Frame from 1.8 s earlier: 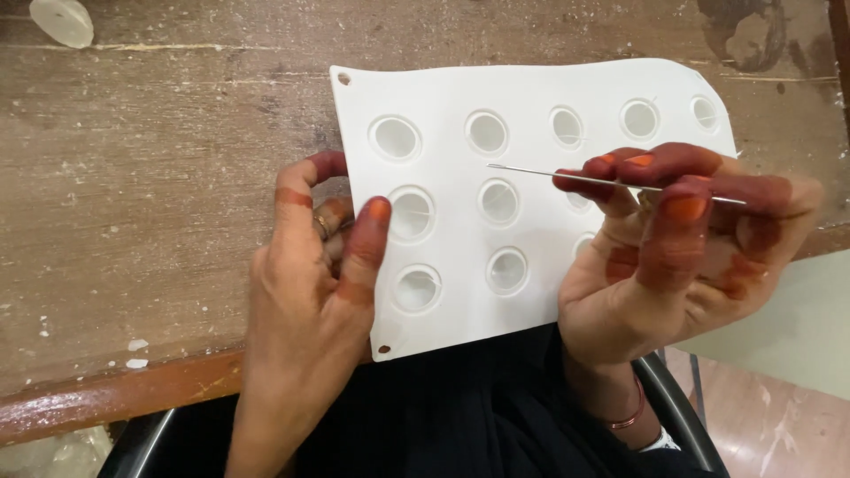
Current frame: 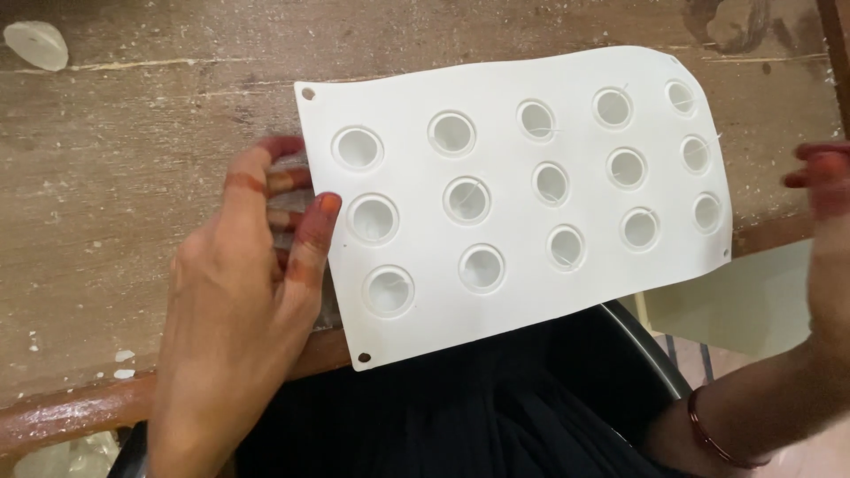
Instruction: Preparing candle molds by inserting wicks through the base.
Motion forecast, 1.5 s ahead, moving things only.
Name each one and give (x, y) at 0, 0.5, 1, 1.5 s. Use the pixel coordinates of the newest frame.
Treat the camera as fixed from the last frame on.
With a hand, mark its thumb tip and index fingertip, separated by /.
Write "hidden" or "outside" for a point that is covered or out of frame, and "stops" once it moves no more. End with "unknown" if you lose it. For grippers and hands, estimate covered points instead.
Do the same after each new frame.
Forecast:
white silicone candle mold: (538, 189) (523, 200) (438, 101) (474, 103)
left hand: (327, 194)/(290, 144) (305, 213)/(281, 100) (229, 174)/(153, 86) (536, 293)/(556, 311)

